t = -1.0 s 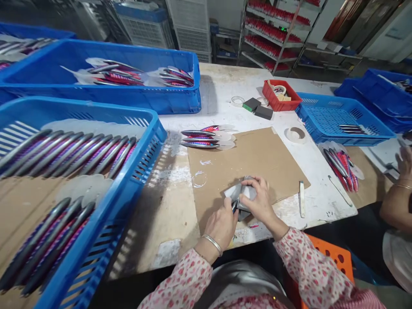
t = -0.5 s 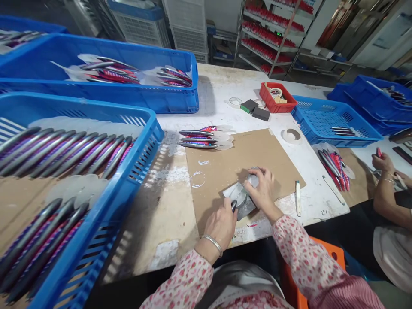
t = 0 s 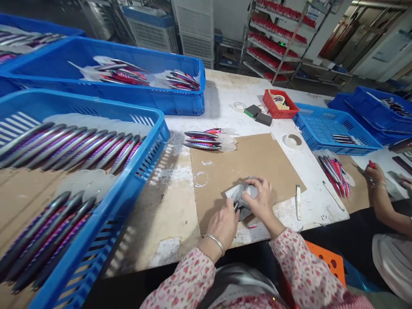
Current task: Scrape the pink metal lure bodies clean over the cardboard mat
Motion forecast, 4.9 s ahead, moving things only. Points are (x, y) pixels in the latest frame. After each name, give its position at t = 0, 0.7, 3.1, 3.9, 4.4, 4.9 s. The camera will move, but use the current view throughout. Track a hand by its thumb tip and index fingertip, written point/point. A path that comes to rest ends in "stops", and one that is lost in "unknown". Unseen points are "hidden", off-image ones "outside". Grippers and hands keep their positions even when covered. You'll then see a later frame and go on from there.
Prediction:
gray sanding sponge: (249, 193) (255, 183) (247, 188) (256, 176) (259, 177) (268, 176)
right hand: (246, 189)/(247, 180) (247, 188)/(248, 180) (243, 186)/(245, 177) (245, 184)/(247, 175) (253, 177)/(256, 170) (261, 176)/(263, 167)

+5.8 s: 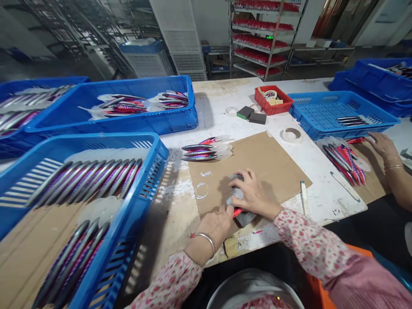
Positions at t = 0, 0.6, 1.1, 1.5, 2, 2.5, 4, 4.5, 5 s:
gray sanding sponge: (237, 190) (244, 187) (237, 191) (249, 188) (273, 178) (248, 185) (257, 176) (268, 171) (274, 175)
left hand: (223, 216)/(228, 214) (223, 216)/(228, 215) (222, 217)/(227, 215) (222, 217)/(227, 215) (222, 218)/(228, 214) (233, 219)/(232, 214) unknown
right hand: (239, 195)/(235, 186) (243, 193)/(240, 184) (240, 195)/(237, 184) (246, 194)/(242, 184) (264, 181)/(263, 173) (242, 185)/(243, 176) (248, 184)/(249, 174) (262, 170)/(263, 161) (268, 174)/(269, 165)

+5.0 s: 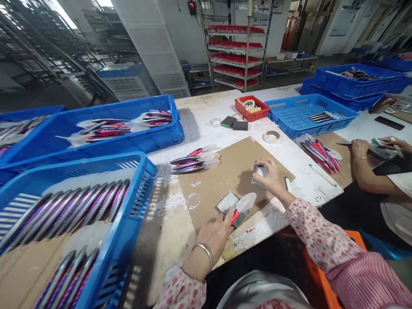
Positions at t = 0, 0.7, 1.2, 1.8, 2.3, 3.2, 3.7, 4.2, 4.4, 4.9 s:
gray sanding sponge: (259, 174) (241, 189) (226, 194) (254, 175) (240, 203) (251, 194) (257, 190) (256, 192) stops
pink metal lure with clear lip: (232, 220) (228, 218) (227, 220) (222, 221) (227, 227) (16, 274) outside (29, 308) (39, 286) (39, 286)
left hand: (228, 225)/(232, 209) (217, 225)/(228, 210) (216, 225)/(226, 214) (224, 223)/(221, 208) (228, 232)/(227, 228) (57, 252)/(57, 240) (24, 298)/(29, 286) (31, 292)/(44, 286) (54, 256)/(56, 253) (198, 173)/(199, 168)
right hand: (254, 174)/(254, 165) (234, 198)/(230, 189) (228, 200)/(224, 190) (249, 176)/(250, 166) (240, 201)/(239, 190) unknown

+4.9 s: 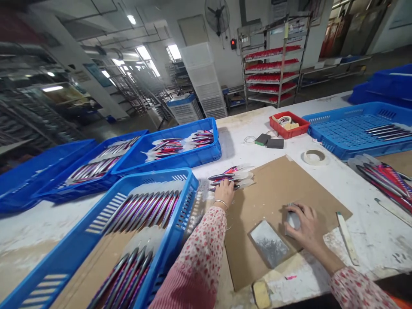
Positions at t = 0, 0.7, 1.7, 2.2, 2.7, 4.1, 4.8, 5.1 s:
gray sanding sponge: (294, 221) (288, 217) (281, 239) (284, 221) (276, 235) (282, 214) (284, 219) (261, 225)
pink metal lure with clear lip: (225, 186) (263, 263) (267, 267) (265, 264) (265, 263) (262, 261) (254, 255) (254, 254)
left hand: (233, 191)/(234, 185) (263, 265)/(264, 264) (270, 267)/(266, 264) (268, 265)/(266, 262) (267, 265)/(267, 261) (266, 264)/(266, 261) (259, 255)/(256, 249) (258, 253)/(254, 249)
right hand: (288, 220)/(287, 210) (280, 218)/(280, 205) (274, 233)/(273, 219) (277, 229)/(275, 215) (273, 235)/(270, 220) (275, 225)/(274, 212) (281, 223)/(277, 209) (262, 233)/(258, 217)

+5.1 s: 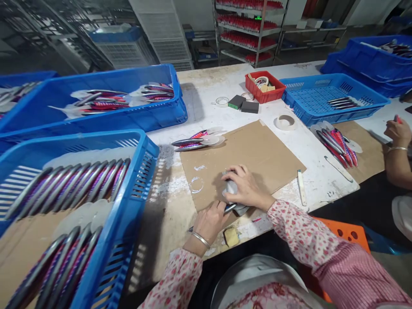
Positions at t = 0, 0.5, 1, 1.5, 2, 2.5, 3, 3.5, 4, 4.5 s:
gray sanding sponge: (230, 186) (249, 182) (227, 187) (244, 185) (238, 186) (241, 185) (245, 182) (261, 162) (250, 193) (259, 179)
pink metal lure with clear lip: (223, 211) (225, 213) (222, 213) (225, 212) (225, 211) (225, 212) (225, 211) (224, 206) (236, 212) (238, 210)
left hand: (227, 211)/(224, 208) (227, 211)/(224, 211) (226, 211)/(222, 209) (227, 211)/(223, 211) (226, 210)/(222, 210) (226, 210)/(222, 210) (226, 211)/(223, 210) (226, 209)/(224, 196) (236, 219)/(237, 207) (234, 220)/(236, 205)
right hand: (232, 193)/(228, 180) (237, 189)/(232, 178) (230, 193)/(225, 180) (236, 190)/(231, 179) (237, 190)/(233, 178) (236, 193)/(231, 180) (238, 190)/(234, 178) (256, 162)/(258, 151) (248, 190)/(249, 178) (252, 186)/(252, 174)

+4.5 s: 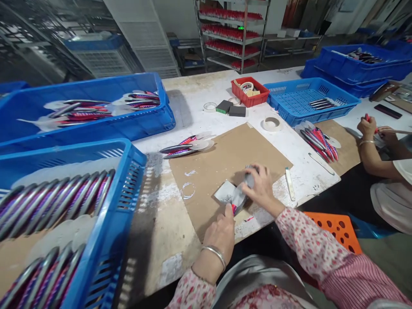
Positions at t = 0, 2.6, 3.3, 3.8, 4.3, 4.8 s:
gray sanding sponge: (249, 180) (245, 180) (249, 182) (232, 183) (246, 180) (231, 185)
left hand: (227, 223)/(229, 208) (216, 214)/(225, 201) (219, 215)/(229, 199) stops
right hand: (243, 188)/(243, 177) (235, 192)/(231, 179) (242, 188)/(236, 179) (233, 186)/(230, 176) stops

